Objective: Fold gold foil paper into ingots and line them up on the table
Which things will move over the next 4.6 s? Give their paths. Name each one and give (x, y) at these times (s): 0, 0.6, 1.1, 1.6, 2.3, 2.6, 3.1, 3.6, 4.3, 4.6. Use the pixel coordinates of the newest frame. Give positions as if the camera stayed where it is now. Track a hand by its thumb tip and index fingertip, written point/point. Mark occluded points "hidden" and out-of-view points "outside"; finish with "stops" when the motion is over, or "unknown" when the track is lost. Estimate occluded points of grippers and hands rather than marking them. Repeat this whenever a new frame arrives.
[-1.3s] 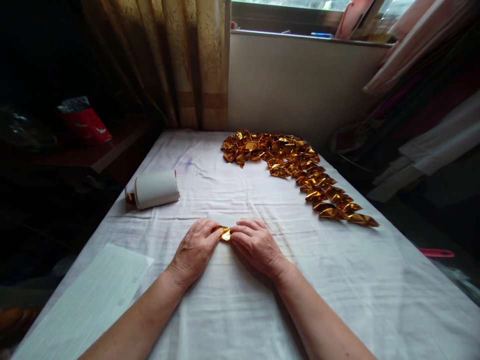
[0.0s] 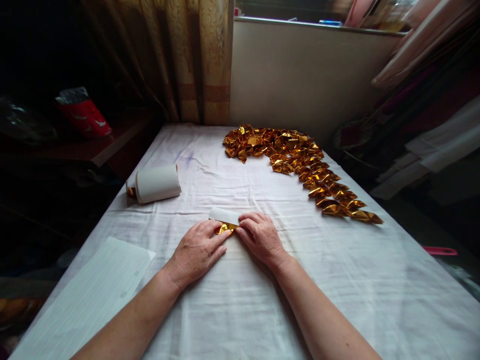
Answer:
left hand: (223, 246)/(231, 233) (224, 246)/(233, 231) (225, 245)/(233, 230) (225, 246)/(232, 231) (225, 246)/(232, 232) (222, 249)/(230, 237) (214, 238)/(221, 233) (212, 231)/(216, 222) (213, 233)/(216, 229) (215, 235)/(216, 231)
right hand: (236, 227)/(237, 230) (235, 224)/(238, 228) (234, 222)/(239, 227) (234, 223)/(236, 225) (236, 223)/(235, 223) (234, 224)/(233, 224) (230, 228)/(231, 228) (226, 237)/(231, 230) stops

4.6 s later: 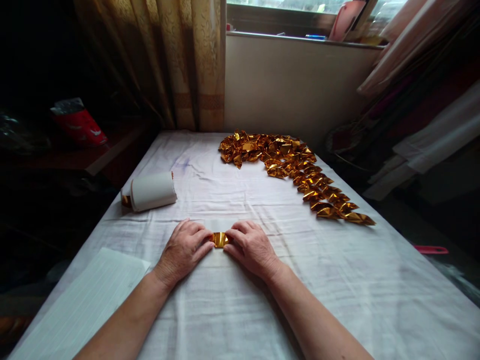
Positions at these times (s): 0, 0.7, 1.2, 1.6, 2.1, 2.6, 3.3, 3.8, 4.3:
right hand: (225, 246)/(226, 236) (227, 239)/(228, 239) (231, 233)/(231, 232) (230, 233)/(232, 235) (230, 232)/(229, 230) (214, 257)/(216, 230) (228, 259)/(228, 232) stops

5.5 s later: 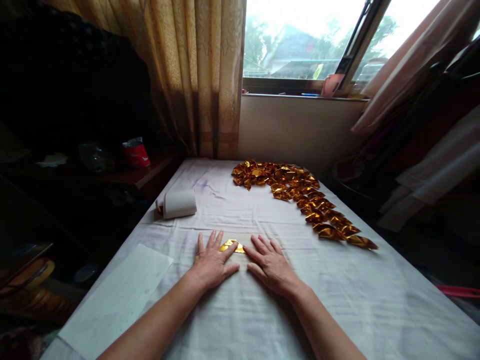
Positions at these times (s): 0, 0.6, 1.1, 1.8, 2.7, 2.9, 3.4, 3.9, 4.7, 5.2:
gold foil paper sheet: (233, 246) (236, 247) (237, 249) (248, 249) (239, 242) stops
left hand: (238, 265)/(237, 243) (230, 249)/(229, 244) (232, 250)/(231, 240) (244, 248)/(249, 244) (234, 249)/(239, 248) (231, 246)/(237, 245) (234, 250)/(237, 243) stops
right hand: (247, 265)/(242, 246) (248, 262)/(243, 247) (249, 263)/(244, 248) (253, 255)/(249, 254) (247, 253)/(242, 251) (243, 253)/(242, 255) (245, 254)/(241, 256) (244, 248)/(242, 251) stops

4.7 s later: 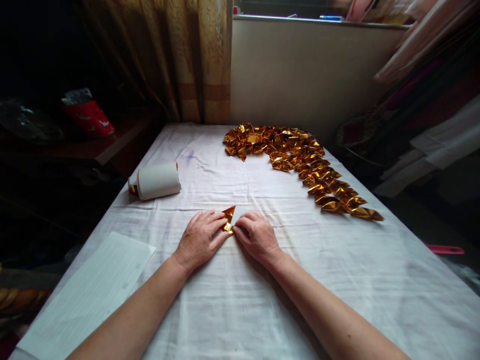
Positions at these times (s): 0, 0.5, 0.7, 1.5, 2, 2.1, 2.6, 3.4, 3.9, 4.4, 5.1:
left hand: (227, 232)/(230, 224) (228, 234)/(230, 224) (227, 233)/(229, 224) (228, 233)/(229, 224) (228, 232)/(229, 223) (228, 233)/(229, 223) (224, 234)/(231, 218) (217, 226)/(223, 221) (224, 235)/(225, 232) (224, 234)/(228, 234) (228, 240)/(234, 235)
right hand: (234, 226)/(235, 230) (234, 227)/(236, 230) (234, 227)/(236, 230) (237, 225)/(236, 228) (235, 227)/(236, 228) (238, 225)/(236, 227) (254, 220)/(245, 213) (242, 225)/(239, 226) (239, 231)/(231, 230) (241, 231)/(238, 233) (236, 228)/(234, 228)

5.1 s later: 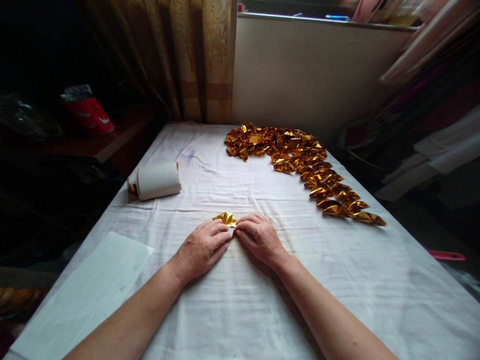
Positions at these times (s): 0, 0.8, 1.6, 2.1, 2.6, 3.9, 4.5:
left hand: (228, 243)/(234, 238) (227, 246)/(238, 235) (227, 246)/(237, 235) (226, 248)/(234, 243) (225, 247)/(230, 246) (204, 228)/(210, 227) (210, 233)/(215, 230)
right hand: (236, 230)/(234, 230) (237, 228)/(235, 229) (238, 229)/(237, 227) (241, 227)/(237, 226) (237, 229)/(237, 227) (249, 228)/(241, 224) (242, 236)/(233, 231)

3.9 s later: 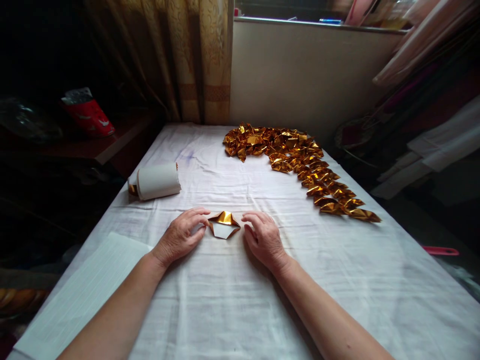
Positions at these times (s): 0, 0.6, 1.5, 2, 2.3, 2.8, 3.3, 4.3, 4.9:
left hand: (203, 227)/(210, 226) (209, 232)/(214, 229) (218, 233)/(218, 228) (219, 232)/(218, 227) (220, 229)/(217, 227) (218, 231)/(216, 227) (215, 229)/(215, 229) (218, 226)/(216, 228) (220, 228)/(223, 225)
right hand: (248, 226)/(239, 223) (241, 234)/(232, 230) (231, 240)/(229, 226) (229, 232)/(230, 227) (226, 238)/(230, 227) (231, 231)/(229, 226) (233, 229)/(229, 228) (239, 225)/(236, 227) (235, 227)/(230, 221)

